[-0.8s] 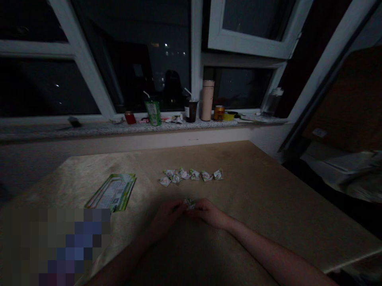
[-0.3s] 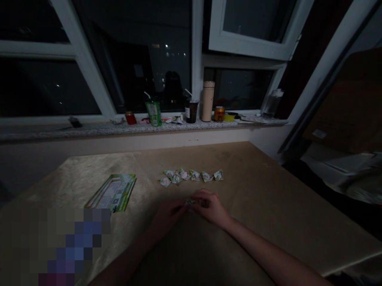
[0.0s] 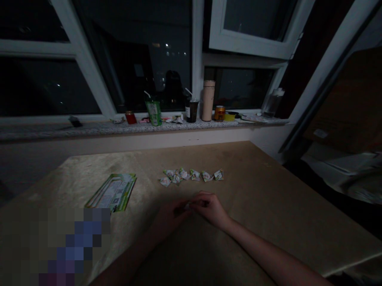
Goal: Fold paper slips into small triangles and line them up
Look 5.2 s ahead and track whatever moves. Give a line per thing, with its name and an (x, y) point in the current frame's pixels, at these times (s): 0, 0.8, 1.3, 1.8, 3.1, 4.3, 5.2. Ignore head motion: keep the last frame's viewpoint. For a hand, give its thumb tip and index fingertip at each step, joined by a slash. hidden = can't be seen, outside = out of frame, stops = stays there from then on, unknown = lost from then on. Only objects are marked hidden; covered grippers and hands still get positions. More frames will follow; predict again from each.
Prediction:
left hand: (191, 211)/(193, 205) (186, 213)/(191, 200) (186, 211)/(192, 202) (187, 211)/(193, 204) (186, 206)/(189, 207) (178, 202)/(186, 203) (177, 201)/(185, 202)
right hand: (190, 205)/(188, 204) (190, 208)/(185, 206) (192, 208)/(187, 206) (193, 207)/(189, 207) (190, 202)/(191, 204) (199, 199)/(190, 201) (190, 209)/(186, 209)

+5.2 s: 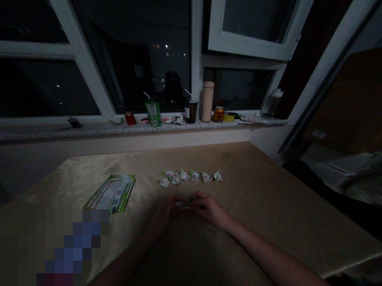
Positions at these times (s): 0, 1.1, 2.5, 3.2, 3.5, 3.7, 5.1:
folded green and white paper: (183, 206) (186, 202) (185, 204) (186, 204) (186, 204) (187, 203) (188, 199)
left hand: (176, 202)/(185, 203) (187, 206)/(181, 198) (185, 207)/(183, 205) (187, 209)/(186, 212) (185, 208)/(186, 214) (186, 207)/(186, 212) (190, 208)/(188, 209)
right hand: (189, 210)/(185, 210) (189, 206)/(189, 190) (190, 205)/(192, 212) (189, 208)/(194, 212) (190, 208)/(196, 211) (190, 207)/(197, 210) (191, 201)/(189, 207)

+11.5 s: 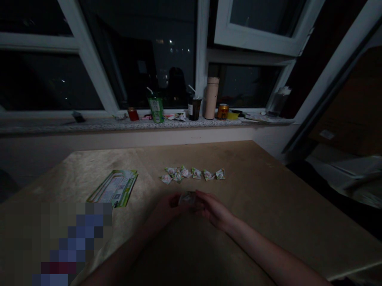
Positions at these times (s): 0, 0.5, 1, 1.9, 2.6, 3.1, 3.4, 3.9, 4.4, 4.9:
folded green and white paper: (187, 199) (187, 195) (187, 195) (187, 195) (188, 196) (188, 197) (189, 195) (188, 192) (190, 179) (189, 166)
left hand: (190, 205)/(190, 200) (180, 194)/(186, 198) (179, 193)/(185, 196) (179, 193)/(184, 197) (182, 194)/(187, 197) (182, 193)/(188, 197) (183, 194)/(188, 196) (181, 190)/(184, 191) (184, 199)/(187, 197) (183, 204)/(188, 199)
right hand: (196, 193)/(192, 197) (198, 192)/(196, 195) (197, 192)/(196, 195) (199, 192)/(200, 194) (198, 191)/(196, 194) (197, 191)/(196, 195) (197, 191)/(196, 194) (197, 187)/(198, 190) (198, 176)/(198, 178) (195, 162)/(197, 166)

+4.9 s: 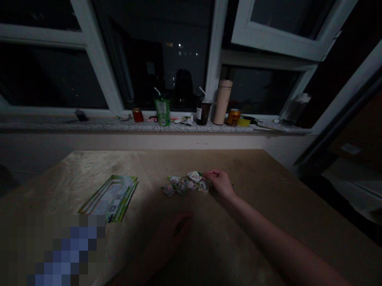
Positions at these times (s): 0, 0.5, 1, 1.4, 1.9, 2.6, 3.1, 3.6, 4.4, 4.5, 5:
left hand: (188, 223)/(193, 215) (186, 223)/(191, 218) (186, 222)/(191, 217) (187, 223)/(191, 218) (186, 222)/(191, 219) (187, 222)/(191, 218) (190, 226)/(193, 225) (204, 260)/(189, 266) (157, 228)/(155, 235) (142, 220)/(142, 224) (122, 220)/(120, 200)
right hand: (202, 173)/(204, 177) (201, 170)/(201, 174) (199, 171)/(200, 177) (199, 174)/(200, 177) (199, 174)/(199, 178) (199, 174)/(199, 176) (188, 192)/(186, 194) (168, 201)/(167, 202) (142, 210)/(137, 203) (138, 212)/(132, 205) (117, 231)/(117, 208)

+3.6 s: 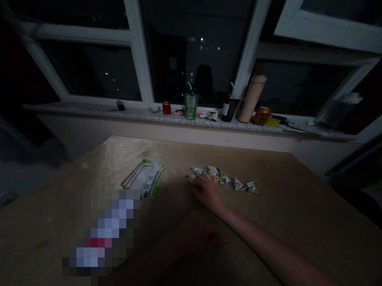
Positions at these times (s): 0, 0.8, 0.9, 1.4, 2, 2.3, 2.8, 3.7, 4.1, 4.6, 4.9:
green and white paper slip: (146, 179) (146, 179) (146, 179) (146, 179) (149, 177) (149, 177) (164, 188) (217, 216) (223, 221) (227, 219) (228, 219)
left hand: (226, 243)/(211, 245) (185, 207)/(182, 213) (172, 198)/(171, 202) (152, 197)/(149, 180) (150, 196)/(151, 179) (152, 192)/(154, 172) (169, 209)/(170, 188) (208, 244)/(214, 212) (208, 242)/(218, 215) (211, 239)/(223, 220) (211, 242)/(220, 219)
right hand: (192, 187)/(190, 188) (168, 191)/(164, 184) (165, 192)/(160, 185) (149, 204)/(148, 185) (157, 189)/(154, 187) (161, 185)/(155, 182) (178, 202)/(171, 198) (234, 239)/(224, 232) (235, 275)/(224, 229) (233, 237)/(234, 232) (228, 225)/(232, 222)

